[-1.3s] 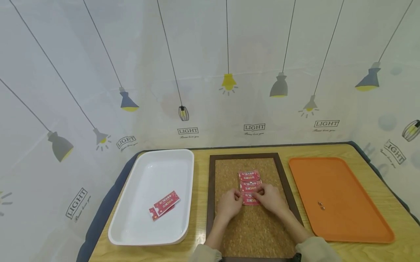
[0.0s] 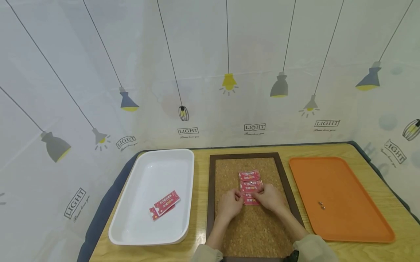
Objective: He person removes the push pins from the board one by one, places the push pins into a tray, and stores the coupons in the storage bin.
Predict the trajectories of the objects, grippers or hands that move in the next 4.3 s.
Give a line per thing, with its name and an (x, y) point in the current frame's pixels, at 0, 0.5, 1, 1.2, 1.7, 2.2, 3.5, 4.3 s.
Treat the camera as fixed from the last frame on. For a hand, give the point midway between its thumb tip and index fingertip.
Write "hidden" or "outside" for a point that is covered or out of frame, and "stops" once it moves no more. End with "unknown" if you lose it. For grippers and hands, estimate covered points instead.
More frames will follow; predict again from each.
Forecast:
red coupon: (253, 198) (253, 198) (253, 200) (252, 201) (246, 203) (231, 195) (183, 191) (167, 197)
silver push pin: (253, 194) (253, 194) (254, 194) (256, 196) (263, 199) (277, 198) (321, 200) (329, 203)
right hand: (253, 192) (253, 191) (254, 191) (254, 193) (262, 195) (275, 193) (317, 195) (325, 198)

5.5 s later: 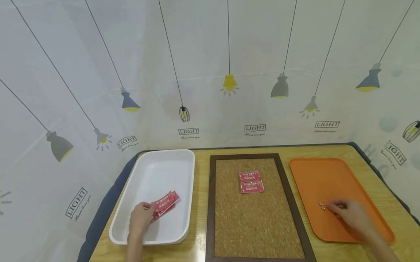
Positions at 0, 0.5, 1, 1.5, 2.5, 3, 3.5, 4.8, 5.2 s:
left hand: (156, 204) (153, 201) (147, 197) (156, 191) (193, 186) (213, 188) (226, 191) (241, 184) (240, 185)
right hand: (322, 201) (325, 200) (331, 193) (326, 189) (298, 188) (282, 186) (268, 183) (253, 179) (252, 180)

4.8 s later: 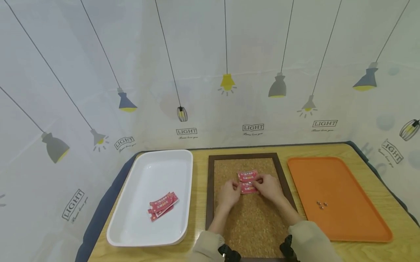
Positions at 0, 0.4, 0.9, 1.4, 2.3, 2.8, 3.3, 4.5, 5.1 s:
red coupon: (249, 187) (249, 188) (249, 188) (249, 187) (250, 188) (250, 187) (249, 188) (237, 187) (219, 181)
silver push pin: (250, 183) (250, 183) (249, 183) (250, 183) (250, 183) (250, 183) (251, 182) (272, 189) (292, 188)
left hand: (239, 183) (239, 185) (239, 185) (238, 185) (238, 185) (238, 185) (238, 186) (226, 186) (209, 182)
right hand: (251, 179) (251, 180) (249, 181) (250, 182) (250, 181) (249, 180) (250, 180) (269, 186) (288, 185)

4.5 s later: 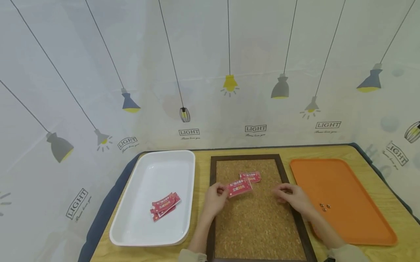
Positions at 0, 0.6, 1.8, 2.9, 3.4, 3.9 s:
red coupon: (239, 188) (222, 181) (171, 189) (153, 197) stops
silver push pin: (274, 190) (295, 189) (334, 199) (334, 206) stops
left hand: (228, 187) (211, 183) (164, 192) (146, 202) (147, 203) (143, 200)
right hand: (271, 187) (291, 186) (329, 195) (330, 202) (330, 201) (332, 199)

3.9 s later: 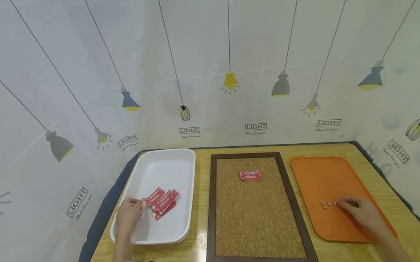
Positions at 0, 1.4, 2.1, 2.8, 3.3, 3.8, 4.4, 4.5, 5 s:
left hand: (143, 199) (169, 183) (195, 182) (221, 183) (232, 181) (238, 178) stops
right hand: (332, 197) (317, 180) (292, 178) (273, 178) (260, 173) (252, 170) stops

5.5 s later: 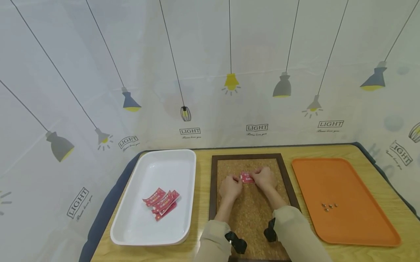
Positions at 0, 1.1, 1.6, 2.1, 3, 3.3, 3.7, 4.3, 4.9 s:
red coupon: (249, 178) (249, 177) (249, 178) (246, 179) (224, 172) (211, 172) (191, 174) (172, 181) (163, 186)
silver push pin: (251, 175) (249, 174) (251, 174) (260, 177) (284, 178) (297, 180) (318, 186) (334, 191) (342, 201)
left hand: (239, 179) (239, 179) (239, 181) (235, 181) (214, 175) (202, 176) (185, 179) (166, 185) (156, 190)
right hand: (250, 172) (249, 172) (251, 172) (259, 175) (282, 175) (295, 177) (311, 182) (326, 188) (337, 198)

